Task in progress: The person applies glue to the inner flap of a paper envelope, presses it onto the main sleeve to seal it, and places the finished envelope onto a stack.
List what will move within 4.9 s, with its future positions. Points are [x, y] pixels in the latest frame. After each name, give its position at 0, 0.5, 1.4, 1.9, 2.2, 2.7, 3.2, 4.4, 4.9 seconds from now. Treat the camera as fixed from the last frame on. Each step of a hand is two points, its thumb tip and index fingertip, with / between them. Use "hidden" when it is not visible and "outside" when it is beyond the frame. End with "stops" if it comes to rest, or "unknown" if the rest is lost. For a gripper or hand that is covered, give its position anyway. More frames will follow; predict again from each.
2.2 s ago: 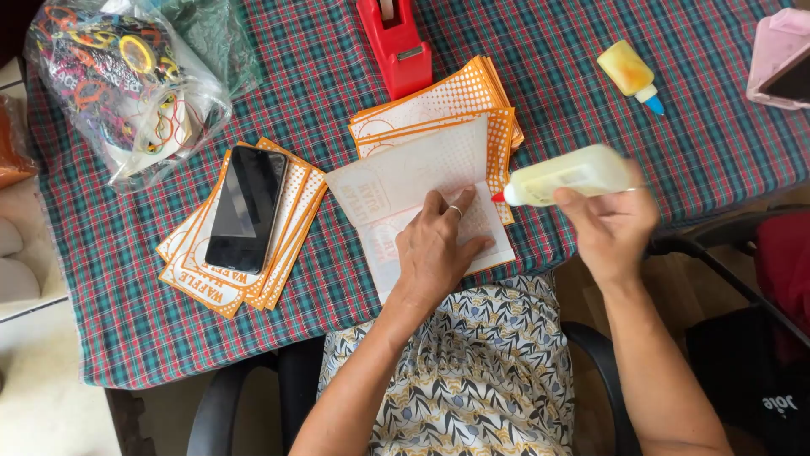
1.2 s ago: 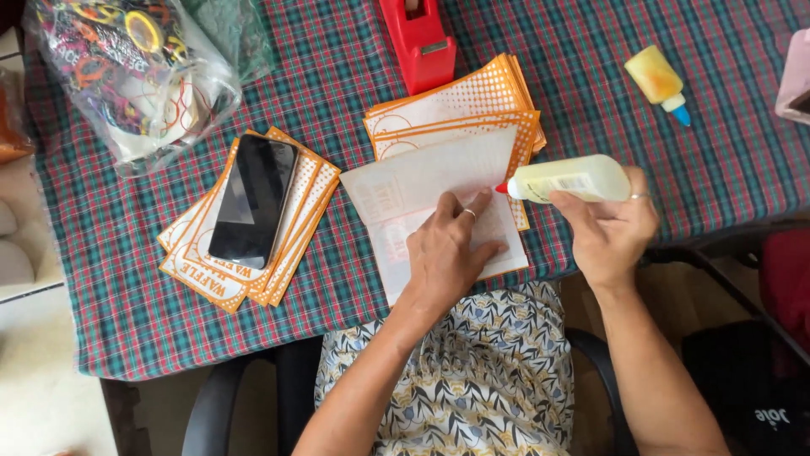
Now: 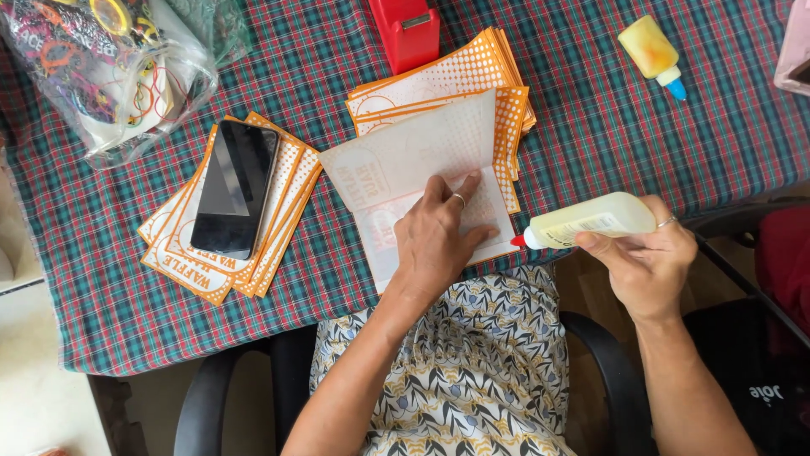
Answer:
large glue bottle with red tip: [587, 223] [552, 247] [612, 189] [611, 161] stops
orange and white paper envelope: [418, 196] [424, 199] [417, 225] [417, 225] [417, 225] [439, 230] [439, 226] [462, 245] [483, 303]
left hand: [493, 230]/[471, 175] [472, 213]/[478, 179] [478, 300]/[478, 302] [204, 308]/[224, 285] [213, 299]/[229, 273] [404, 302]/[417, 287] [410, 290]/[406, 264] [402, 302]/[404, 284] [398, 284]/[393, 276]
right hand: [579, 235]/[609, 217] [545, 262]/[568, 242] [630, 171]/[645, 149] [628, 145]/[636, 122] [621, 175]/[610, 143] [503, 269]/[501, 256] [506, 259]/[495, 236] [541, 259]/[537, 253] [560, 260]/[561, 235]

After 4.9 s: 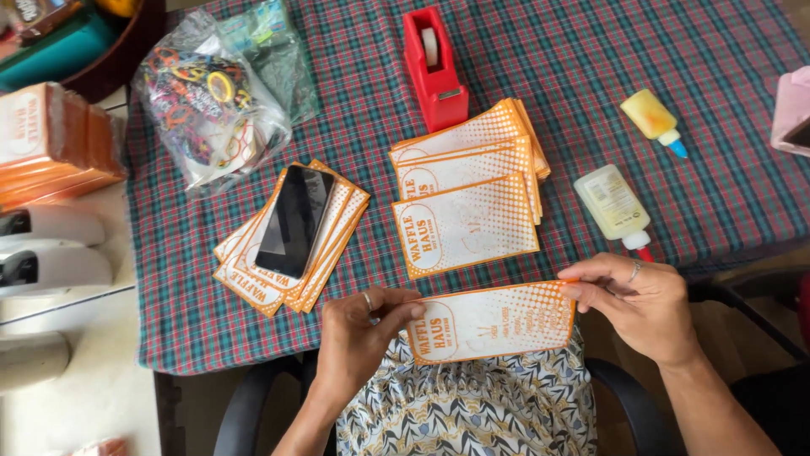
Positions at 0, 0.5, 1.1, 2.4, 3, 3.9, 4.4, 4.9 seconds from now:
black smartphone: [295, 220] [295, 220] [295, 220] [295, 220] [295, 220] [303, 215] [235, 207] [321, 221]
orange and white paper envelope: [491, 322] [485, 321] [464, 252] [452, 267] [460, 269] [442, 299] [337, 271] [320, 241]
left hand: [420, 309]/[416, 302] [414, 306]/[413, 305] [392, 299]/[400, 289] [481, 301]/[468, 295] [389, 261]/[381, 239] [325, 247]/[262, 212] [249, 232]/[188, 210] [342, 249]/[289, 213]
right hand: [567, 297]/[567, 274] [560, 293]/[560, 277] [541, 288]/[540, 283] [504, 250]/[493, 218] [488, 271]/[479, 235] [492, 303]/[442, 299] [328, 233]/[324, 246] [438, 206]/[414, 188]

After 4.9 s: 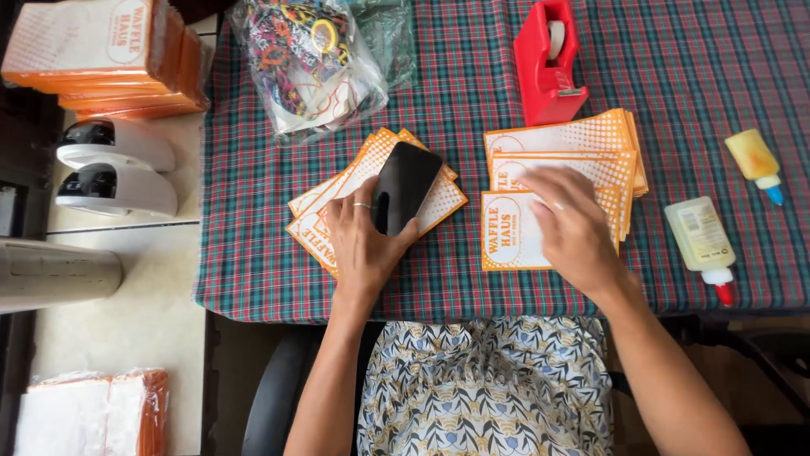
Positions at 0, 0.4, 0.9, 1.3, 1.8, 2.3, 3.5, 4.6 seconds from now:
large glue bottle with red tip: [702, 241] [702, 241] [702, 241] [702, 241] [702, 241] [702, 241] [702, 241] [657, 252]
orange and white paper envelope: [549, 231] [555, 229] [540, 256] [538, 258] [535, 257] [539, 253] [532, 257] [517, 243]
left hand: [415, 223]/[374, 175] [492, 247]/[496, 234] [525, 301]/[520, 277] [510, 294]/[513, 283] [515, 295]/[516, 282] [513, 275]/[516, 269] [523, 289]/[546, 275] [557, 286]/[560, 225]
right hand: [537, 199]/[519, 175] [571, 283]/[572, 250] [648, 285]/[636, 257] [641, 282]/[628, 260] [642, 277]/[628, 263] [621, 280]/[606, 279] [649, 276]/[618, 252] [631, 262]/[660, 248]

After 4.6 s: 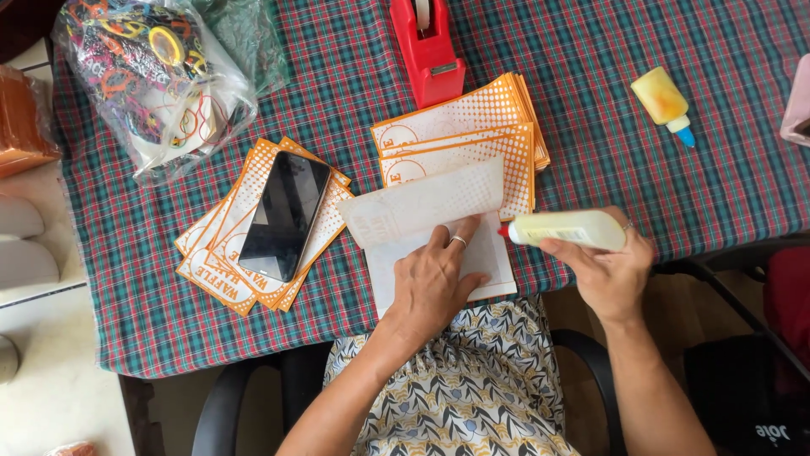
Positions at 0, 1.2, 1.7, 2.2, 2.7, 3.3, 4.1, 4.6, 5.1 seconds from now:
large glue bottle with red tip: [567, 231] [591, 258] [578, 223] [572, 243] [565, 220] [581, 268] [438, 303] [623, 208] [605, 201]
orange and white paper envelope: [433, 241] [431, 232] [430, 232] [430, 231] [429, 229] [429, 228] [420, 231] [428, 254] [428, 254]
left hand: [480, 278]/[473, 215] [486, 275]/[475, 215] [490, 272]/[476, 216] [489, 272]/[476, 216] [489, 281]/[476, 214] [492, 276]/[475, 213] [454, 243]/[467, 243] [458, 282]/[464, 274] [407, 261]/[392, 226]
right hand: [546, 243]/[573, 224] [561, 267]/[589, 263] [556, 236]/[588, 217] [550, 257]/[586, 234] [546, 231]/[571, 207] [563, 282]/[583, 267] [430, 315]/[441, 290] [629, 194]/[647, 180] [626, 189]/[654, 163]

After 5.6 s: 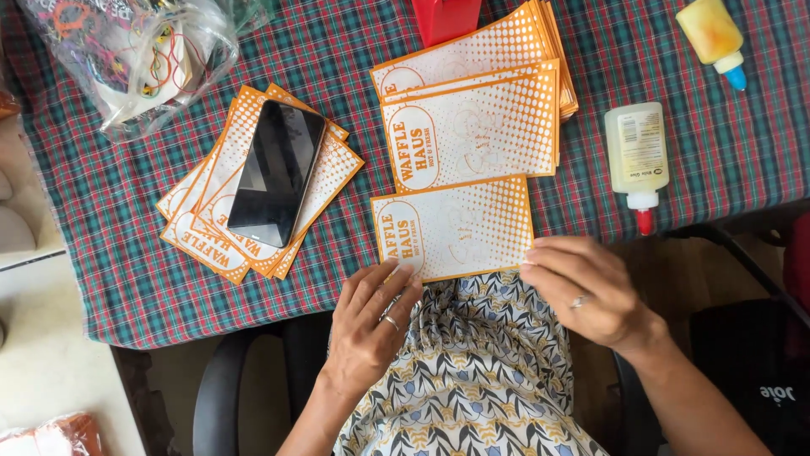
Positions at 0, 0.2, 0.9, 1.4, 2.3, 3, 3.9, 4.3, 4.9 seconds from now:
orange and white paper envelope: [453, 231] [451, 229] [456, 234] [504, 330] [435, 219] [434, 222] [430, 239] stops
left hand: [417, 294]/[421, 285] [416, 289]/[422, 271] [429, 289]/[420, 275] [407, 303]/[413, 281] [420, 282]/[428, 266] [487, 298]/[488, 250] [443, 263]/[397, 215] [434, 258]/[412, 211] [439, 271]/[360, 202]
right hand: [520, 276]/[524, 266] [507, 274]/[506, 262] [520, 270]/[518, 255] [587, 267]/[591, 245] [502, 259]/[497, 250] [528, 211]/[505, 191] [474, 258]/[466, 204] stops

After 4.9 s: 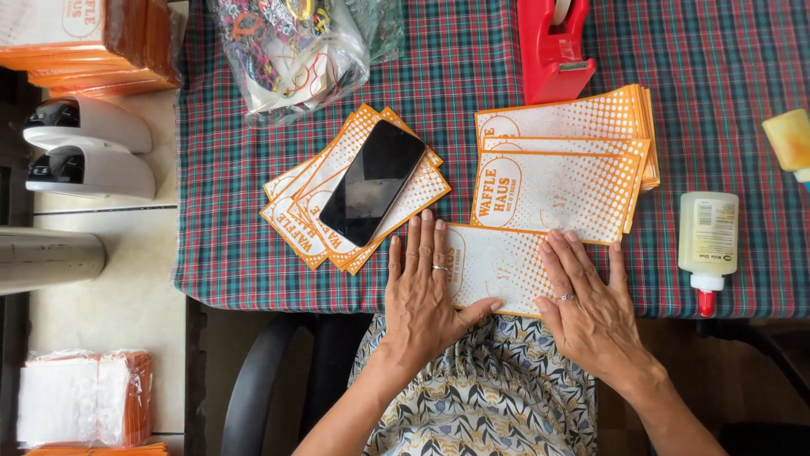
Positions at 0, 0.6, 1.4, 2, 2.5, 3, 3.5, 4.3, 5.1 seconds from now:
black smartphone: [372, 182] [372, 182] [326, 163] [362, 191] stops
orange and white paper envelope: [500, 271] [491, 291] [390, 195] [334, 168] stops
orange and white paper envelope: [557, 196] [557, 196] [557, 196] [535, 245] [528, 263] [533, 266] [533, 269] [524, 266] [516, 267]
left hand: [501, 302]/[443, 223] [430, 252]/[396, 210] [333, 199]/[269, 150] [435, 242]/[421, 221] [524, 309]/[529, 295] [525, 287]/[513, 285] [582, 332]/[590, 325] [533, 285]/[543, 289] [571, 317]/[578, 247]
right hand: [539, 300]/[543, 247] [574, 320]/[532, 294] [445, 189]/[412, 191] [535, 308]/[535, 273] [636, 301]/[627, 269] [650, 302]/[617, 302] [600, 302]/[566, 283] [604, 312]/[601, 295] [615, 302]/[605, 300]

